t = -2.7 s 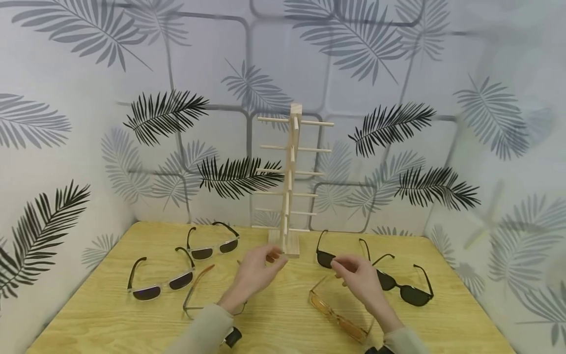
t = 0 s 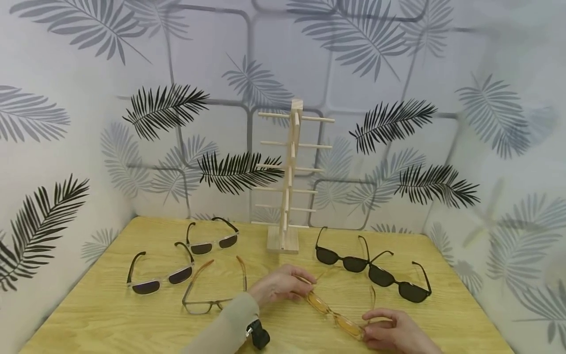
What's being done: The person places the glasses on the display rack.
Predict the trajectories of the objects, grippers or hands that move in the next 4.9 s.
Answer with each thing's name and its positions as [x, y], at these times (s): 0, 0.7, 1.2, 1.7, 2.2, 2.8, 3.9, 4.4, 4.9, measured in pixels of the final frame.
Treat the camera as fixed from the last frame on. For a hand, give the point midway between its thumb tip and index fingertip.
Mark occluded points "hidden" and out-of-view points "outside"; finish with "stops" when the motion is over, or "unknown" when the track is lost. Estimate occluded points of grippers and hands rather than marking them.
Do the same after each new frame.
yellow-tinted glasses: [333, 313] [333, 300] [325, 290] [307, 282] [289, 269] [285, 254] [282, 245] stops
left hand: [313, 276] [307, 264] [296, 258] [280, 254] [265, 247] [261, 237] [259, 229] stops
right hand: [358, 313] [356, 292] [349, 275] [333, 264] [317, 250] [312, 239] [307, 230] stops

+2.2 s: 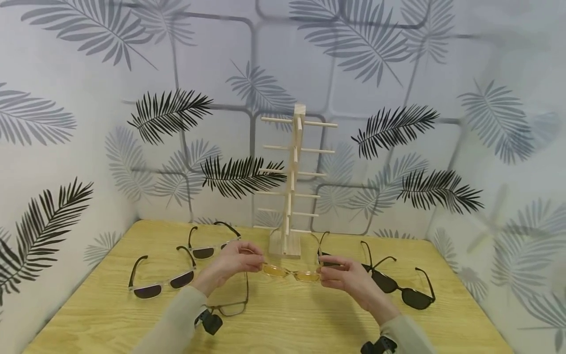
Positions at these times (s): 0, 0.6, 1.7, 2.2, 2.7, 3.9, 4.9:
yellow-tinted glasses: [291, 273] [287, 258] [284, 249] stops
left hand: [267, 251] [263, 241] [261, 233] [261, 233] [258, 231] [233, 253] [200, 279]
right hand: [319, 255] [314, 244] [309, 234] [309, 236] [312, 235] [288, 262] [253, 286]

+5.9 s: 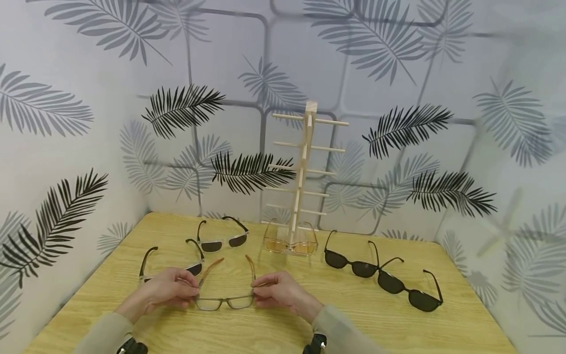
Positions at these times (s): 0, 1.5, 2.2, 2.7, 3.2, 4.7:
clear glasses with brown arms: [225, 301] [230, 283] [242, 263] [257, 254] [276, 249] [292, 230]
left hand: [208, 281] [213, 262] [226, 241] [241, 233] [256, 229] [272, 214]
right hand: [257, 279] [263, 262] [276, 245] [291, 239] [306, 232] [319, 218]

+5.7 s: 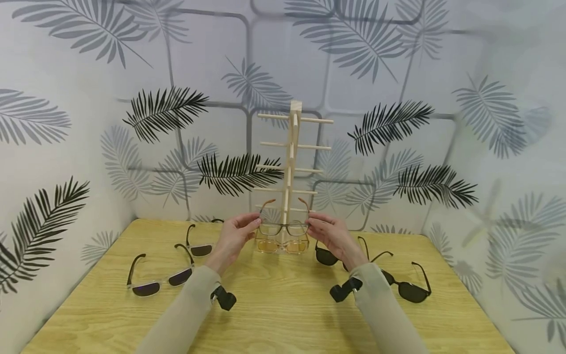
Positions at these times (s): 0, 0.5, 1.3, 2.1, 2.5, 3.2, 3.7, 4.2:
left hand: [264, 214] [263, 215] [253, 222] [230, 236] [211, 246] [175, 254] [157, 261] [149, 266]
right hand: [309, 214] [310, 215] [315, 219] [293, 236] [269, 249] [240, 261] [226, 263] [214, 260]

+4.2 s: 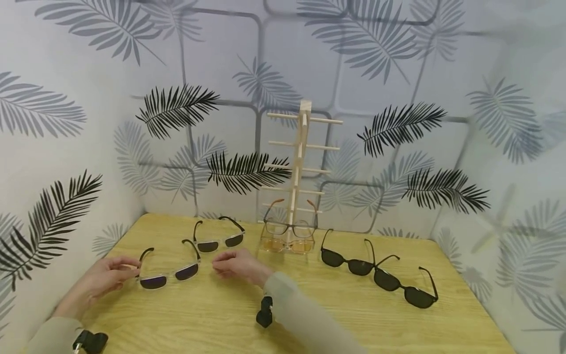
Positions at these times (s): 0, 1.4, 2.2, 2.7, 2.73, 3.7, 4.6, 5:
white-framed sunglasses with black arms: [170, 276] [170, 275] [188, 268] [199, 258] [200, 257] [221, 245] [245, 242] [258, 237]
left hand: [157, 261] [155, 260] [173, 248] [180, 239] [181, 239] [198, 229] [221, 224] [232, 218]
right hand: [220, 257] [209, 252] [225, 249] [235, 242] [236, 241] [255, 226] [278, 225] [292, 222]

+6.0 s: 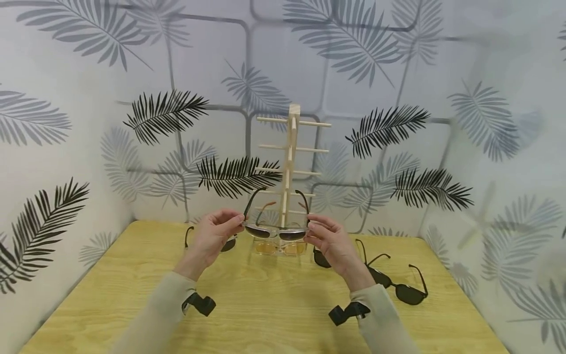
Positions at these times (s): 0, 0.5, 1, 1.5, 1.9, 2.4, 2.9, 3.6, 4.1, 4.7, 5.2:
white-framed sunglasses with black arms: [275, 232] [278, 226] [281, 220] [283, 214] stops
left hand: [247, 213] [250, 207] [253, 203] [255, 199] [257, 196] [259, 196] [259, 197] [254, 197] [245, 206] [229, 216] [213, 224]
right hand: [308, 217] [310, 211] [313, 206] [312, 200] [313, 197] [312, 197] [311, 197] [315, 199] [304, 212] [261, 233] [238, 236]

